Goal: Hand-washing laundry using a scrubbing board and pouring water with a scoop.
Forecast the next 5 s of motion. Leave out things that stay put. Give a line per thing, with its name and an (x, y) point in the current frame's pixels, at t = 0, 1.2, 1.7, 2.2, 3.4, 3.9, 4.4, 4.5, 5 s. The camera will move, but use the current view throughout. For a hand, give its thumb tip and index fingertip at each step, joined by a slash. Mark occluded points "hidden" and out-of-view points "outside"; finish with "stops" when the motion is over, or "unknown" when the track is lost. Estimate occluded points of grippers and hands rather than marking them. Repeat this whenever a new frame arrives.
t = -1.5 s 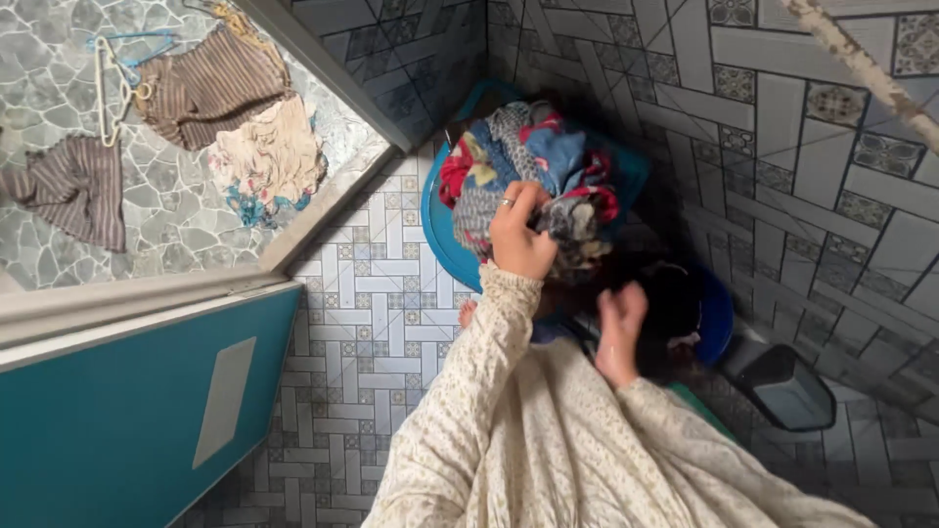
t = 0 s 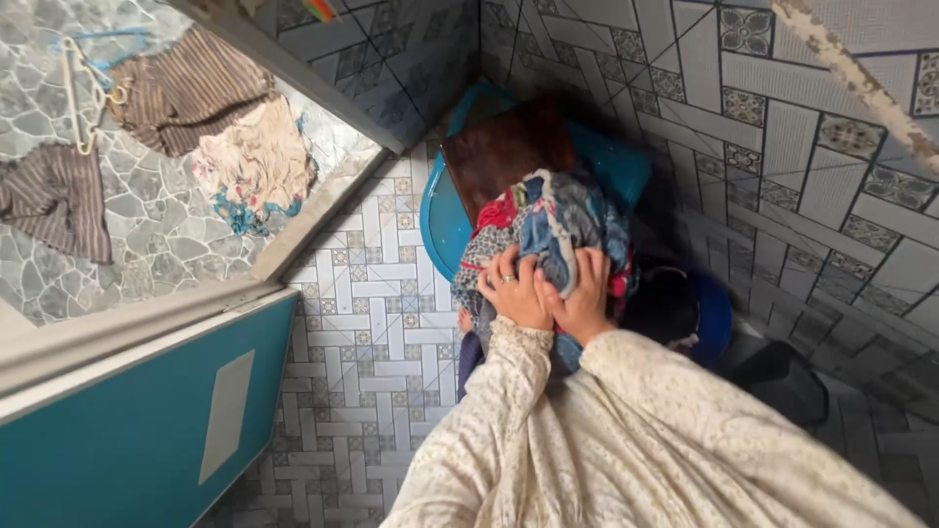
bundle of wet multicolored laundry: (546, 249) (534, 269) (546, 255) (701, 320) (689, 324) stops
dark brown wooden scrubbing board: (509, 158) (509, 158) (509, 158) (509, 158) (509, 158) (509, 158) (506, 237) (508, 243) (513, 222)
left hand: (543, 268)/(535, 252) (508, 294)/(451, 257) (551, 327)/(516, 281) outside/(836, 492) (724, 424)/(743, 422) (564, 334)/(573, 327) (485, 288)/(457, 283) (484, 284)/(457, 285) (481, 288)/(467, 291)
right hand: (541, 280)/(566, 244) (616, 248)/(641, 220) (650, 255)/(647, 237) (817, 377)/(791, 359) (708, 434)/(699, 416) (613, 399)/(601, 385) (591, 314)/(589, 298) (580, 297)/(591, 274) (578, 273)/(586, 259)

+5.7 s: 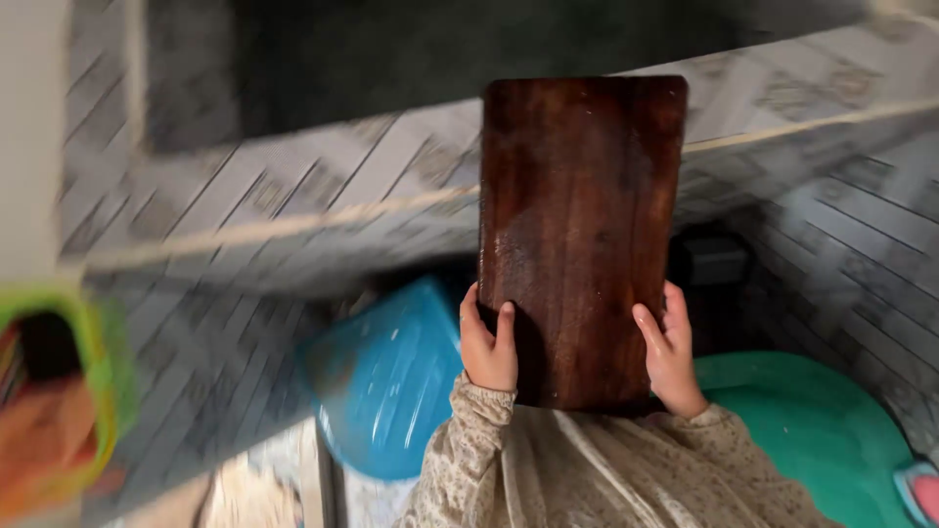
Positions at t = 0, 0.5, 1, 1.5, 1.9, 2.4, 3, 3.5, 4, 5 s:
dark brown wooden scrubbing board: (578, 242) (756, 205) (665, 282) (693, 455) outside outside outside outside outside hidden
light blue upturned plastic tub: (384, 381) (384, 381) (384, 381) (384, 381) (384, 381) (384, 381) (384, 381) (384, 381) (384, 381) (414, 390)
left hand: (506, 306)/(476, 284) (665, 209)/(640, 179) (601, 303)/(580, 275) (614, 469)/(606, 429) outside outside outside outside outside (448, 463)/(419, 485)
right hand: (636, 306)/(642, 278) (786, 279)/(803, 263) (726, 344)/(728, 329) outside outside outside outside outside outside (413, 364)/(407, 357)

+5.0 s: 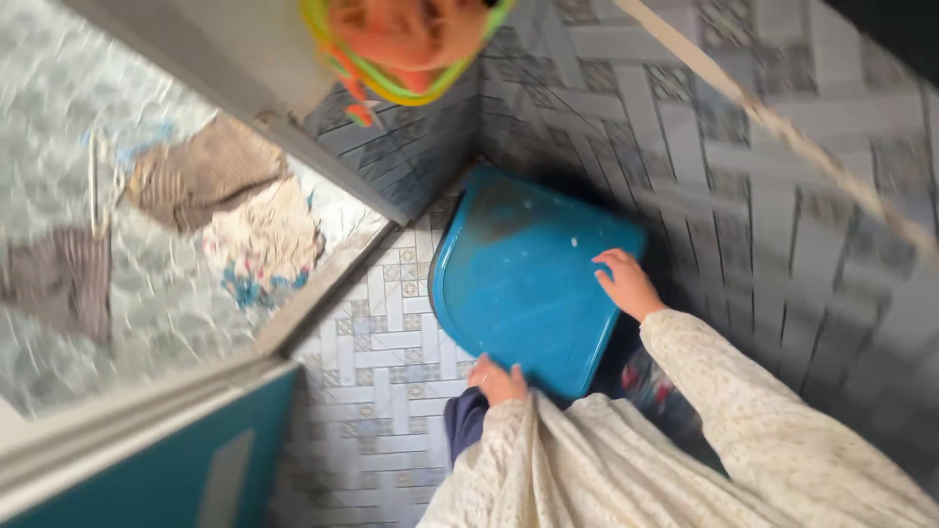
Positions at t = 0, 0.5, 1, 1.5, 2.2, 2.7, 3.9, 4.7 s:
light blue upturned plastic tub: (531, 282) (535, 271) (520, 296) (463, 351) (480, 327) (510, 287) (487, 304) (520, 323)
left hand: (518, 361)/(478, 350) (498, 350)/(483, 360) (471, 385)/(453, 388) (403, 457)/(403, 454) (439, 414)/(424, 416) (452, 362)/(433, 364) (404, 327)/(393, 336) (633, 401)/(638, 362)
right hand: (596, 270)/(594, 260) (580, 212)/(592, 200) (565, 256)/(585, 234) (504, 409)/(504, 351) (523, 323)/(548, 278) (566, 255)/(586, 233) (547, 308)/(581, 278) (625, 356)/(623, 350)

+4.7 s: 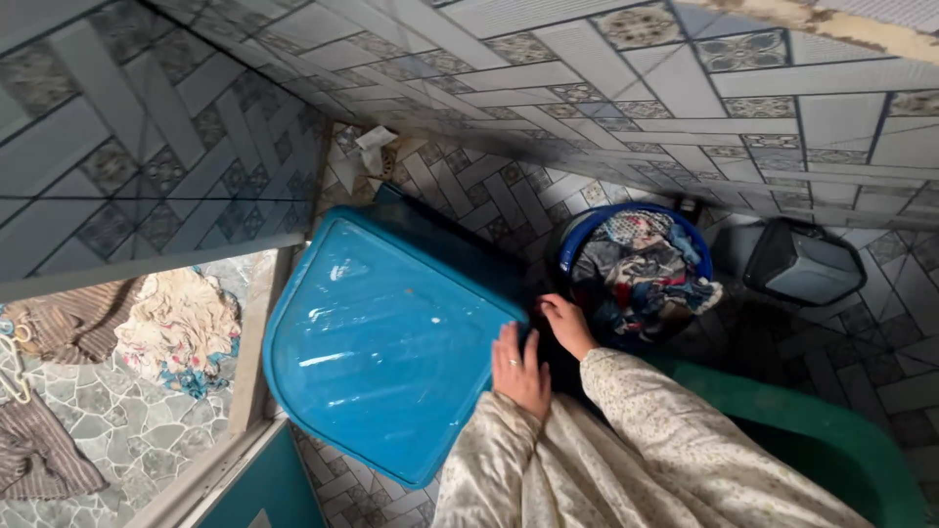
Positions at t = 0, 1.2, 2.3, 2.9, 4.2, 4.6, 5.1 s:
bundle of wet multicolored laundry: (643, 274) (643, 274) (643, 274) (623, 268) (573, 231) (456, 409) outside
light blue upturned plastic tub: (396, 340) (359, 399) stops
dark blue bucket with handle: (634, 274) (639, 283) (657, 261) (629, 269) (537, 329) hidden hidden
left hand: (544, 366)/(529, 326) (558, 242)/(566, 253) (659, 306)/(643, 300) (679, 327)/(670, 331) (662, 338)/(656, 318) outside outside
right hand: (542, 301)/(539, 293) (645, 326)/(639, 314) (663, 300)/(648, 308) (687, 301)/(678, 314) (667, 187)/(692, 229) (605, 365)/(717, 507) outside

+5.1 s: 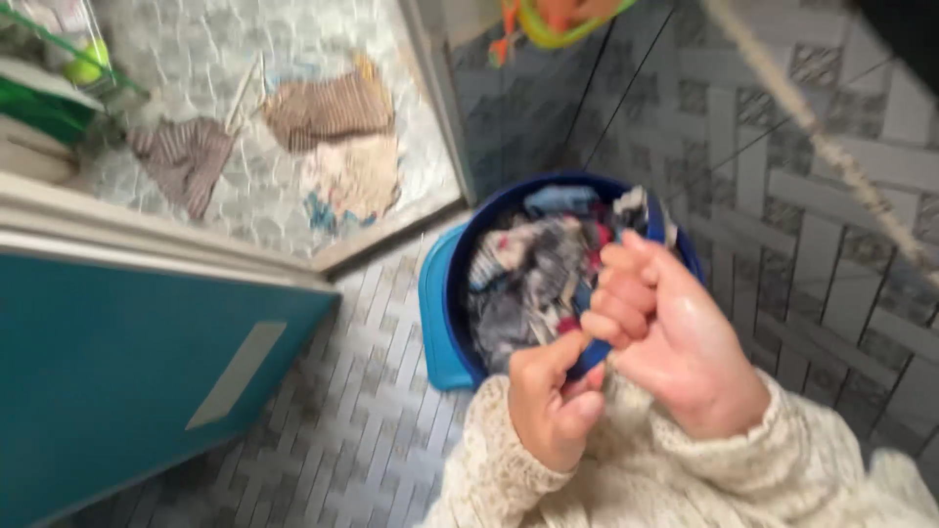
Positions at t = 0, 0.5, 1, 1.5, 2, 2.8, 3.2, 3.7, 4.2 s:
bundle of wet multicolored laundry: (550, 279) (579, 287) (579, 287) (579, 287) (582, 309) (589, 300) (581, 303) (524, 312) (539, 313)
dark blue bucket with handle: (569, 286) (547, 286) (569, 295) (582, 298) (574, 318) (585, 306) (580, 310) (527, 315) (539, 313)
left hand: (607, 383)/(617, 355) (678, 468)/(689, 410) outside/(682, 515) (516, 386)/(532, 371) (484, 407)/(484, 385) (499, 359)/(478, 360) (494, 372)/(482, 371) (494, 412)/(477, 413) (463, 402)/(462, 405)
right hand: (642, 224)/(661, 268) (754, 335)/(738, 332) (682, 411)/(641, 394) (661, 466)/(658, 447) (692, 216)/(675, 198) (583, 183)/(586, 195) (577, 187)/(569, 195) (475, 213)/(465, 219) (517, 207)/(505, 212)

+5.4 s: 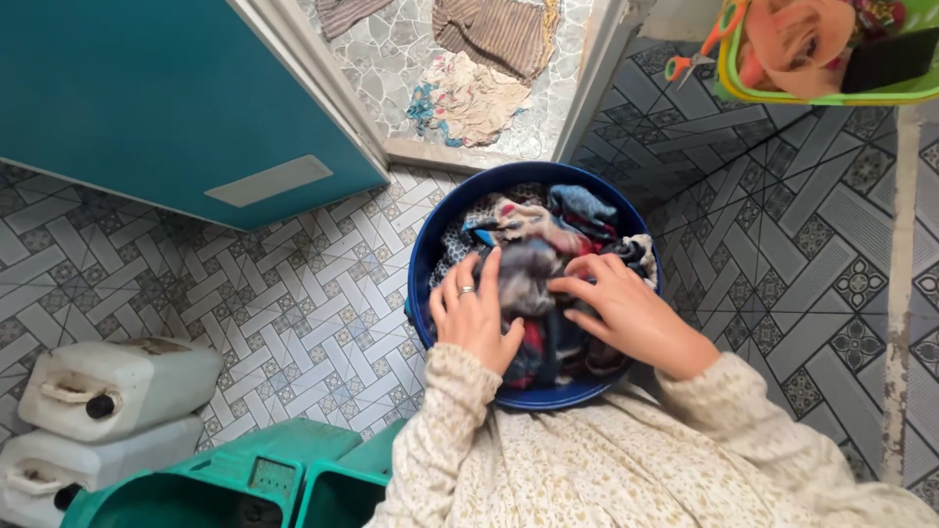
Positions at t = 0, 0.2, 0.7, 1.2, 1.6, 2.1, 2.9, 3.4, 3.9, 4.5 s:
bundle of wet multicolored laundry: (540, 279) (536, 283) (538, 281) (549, 297) stops
left hand: (521, 323)/(499, 263) (527, 325)/(508, 269) (534, 338)/(525, 283) (678, 377)/(671, 321) (913, 506)/(936, 474) outside outside (782, 401)/(778, 369) (602, 449)/(564, 410) (567, 463)/(542, 428)
right hand: (572, 319)/(557, 285) (576, 307)/(563, 268) (615, 333)/(589, 306) (671, 378)/(671, 354) (862, 494)/(872, 468) outside outside (877, 445)/(861, 426) (575, 442)/(557, 426) (529, 425)/(523, 405)

